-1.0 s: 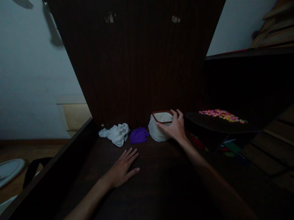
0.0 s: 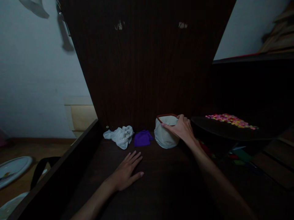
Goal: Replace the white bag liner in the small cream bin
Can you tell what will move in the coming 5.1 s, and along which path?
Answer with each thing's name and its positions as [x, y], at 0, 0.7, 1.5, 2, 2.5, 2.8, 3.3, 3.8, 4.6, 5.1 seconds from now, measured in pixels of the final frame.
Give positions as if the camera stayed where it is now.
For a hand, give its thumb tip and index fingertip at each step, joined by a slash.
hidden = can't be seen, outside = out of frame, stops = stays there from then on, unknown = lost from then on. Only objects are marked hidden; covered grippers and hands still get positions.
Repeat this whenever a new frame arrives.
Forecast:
small cream bin: [167, 133] [157, 164] [144, 172] [142, 172] [142, 175] [144, 177] [144, 175] [143, 172] [147, 182] [147, 182]
brown bin rim ring: [169, 120] [157, 147] [145, 160] [142, 159] [142, 160] [143, 161] [148, 149] [187, 154] [189, 166] [194, 169]
white bag liner with paper scraps: [166, 134] [157, 162] [144, 169] [142, 167] [143, 167] [143, 168] [143, 166] [143, 163] stops
left hand: [143, 174]/[144, 157] [143, 174]/[136, 145] [140, 193]/[134, 150] [145, 188]/[138, 147] [145, 187]/[142, 155] [145, 186]/[140, 147] [145, 188]/[143, 153] [143, 187]/[140, 154] [139, 199]/[134, 153] [120, 167]/[124, 158]
right hand: [161, 125]/[176, 118] [158, 163]/[164, 137] [158, 185]/[146, 140] [146, 184]/[137, 141] [147, 182]/[140, 142] [147, 181]/[140, 141] [151, 169]/[146, 129] [191, 171]/[179, 136] [194, 182]/[180, 145] [163, 168]/[160, 159]

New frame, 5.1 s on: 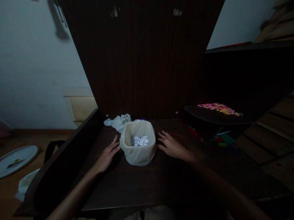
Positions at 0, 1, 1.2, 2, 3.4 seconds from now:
white bag liner with paper scraps: [139, 142] [139, 143] [138, 141] [140, 142] [137, 131]
left hand: [119, 145]/[123, 140] [117, 146]/[120, 143] [112, 143]/[115, 139] [124, 156]/[121, 148] [124, 142]/[108, 127]
right hand: [156, 147]/[155, 141] [159, 136]/[162, 139] [162, 134]/[164, 135] [155, 143]/[155, 135] [166, 123]/[155, 107]

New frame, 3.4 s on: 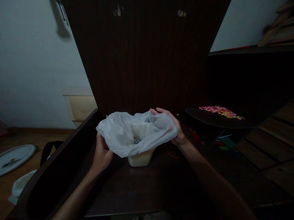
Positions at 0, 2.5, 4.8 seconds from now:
white bag liner with paper scraps: [138, 134] [139, 120] [146, 118]
left hand: [124, 145]/[108, 129] [140, 107]/[138, 104] [155, 120]/[151, 116]
right hand: [169, 128]/[157, 110] [138, 122]/[140, 97] [154, 100]/[140, 102]

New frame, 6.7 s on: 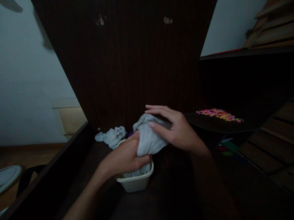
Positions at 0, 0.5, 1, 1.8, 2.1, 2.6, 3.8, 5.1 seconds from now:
white bag liner with paper scraps: [147, 142] [156, 143] [158, 157] [138, 156] [138, 155] [138, 151] [139, 153] [135, 157]
left hand: [147, 155]/[151, 153] [148, 164]/[147, 166] [149, 167]/[146, 168] [146, 140]/[147, 144] [150, 142]/[145, 150] [152, 142]/[148, 135] [145, 137]/[147, 140] [141, 135]/[135, 144]
right hand: [151, 124]/[145, 115] [159, 113]/[160, 112] [150, 132]/[147, 130] [149, 153]/[127, 135] [144, 139]/[130, 130] [158, 123]/[152, 123] [157, 138]/[147, 127] [166, 127]/[158, 129]

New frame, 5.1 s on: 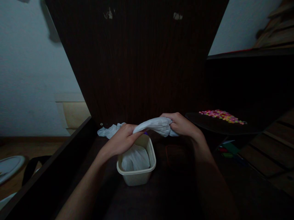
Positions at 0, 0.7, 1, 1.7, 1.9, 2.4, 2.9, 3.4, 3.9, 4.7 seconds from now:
white bag liner with paper scraps: [137, 152] [136, 156] [140, 150] [147, 157] [149, 160] [145, 142] [137, 150] stops
left hand: [144, 131]/[138, 140] [142, 130]/[142, 138] [139, 128]/[140, 121] [160, 136]/[148, 152] [161, 142]/[153, 150] [148, 149]/[153, 149] [128, 144]/[132, 144] [124, 127]/[129, 126] [136, 131]/[135, 114] [143, 133]/[142, 133]
right hand: [169, 125]/[161, 126] [144, 136]/[133, 122] [145, 126]/[139, 117] [144, 119]/[139, 112] [142, 121]/[138, 114] [148, 125]/[149, 112] [146, 136]/[144, 117] [141, 143]/[137, 124] [137, 138]/[138, 123] [142, 131]/[143, 120]

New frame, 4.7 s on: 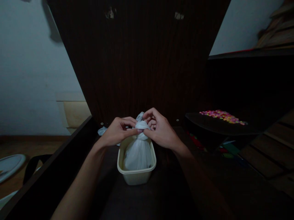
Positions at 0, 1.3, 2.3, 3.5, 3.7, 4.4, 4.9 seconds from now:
left hand: [143, 132]/[142, 132] [141, 131]/[138, 124] [137, 129]/[141, 129] [139, 127]/[135, 121] [139, 127]/[136, 121] [136, 128]/[138, 131] [137, 129]/[138, 128]
right hand: [143, 130]/[143, 119] [144, 128]/[144, 120] [146, 126]/[145, 118] [144, 125]/[143, 115] [141, 128]/[143, 116] [144, 124]/[142, 120] [143, 125]/[142, 123]

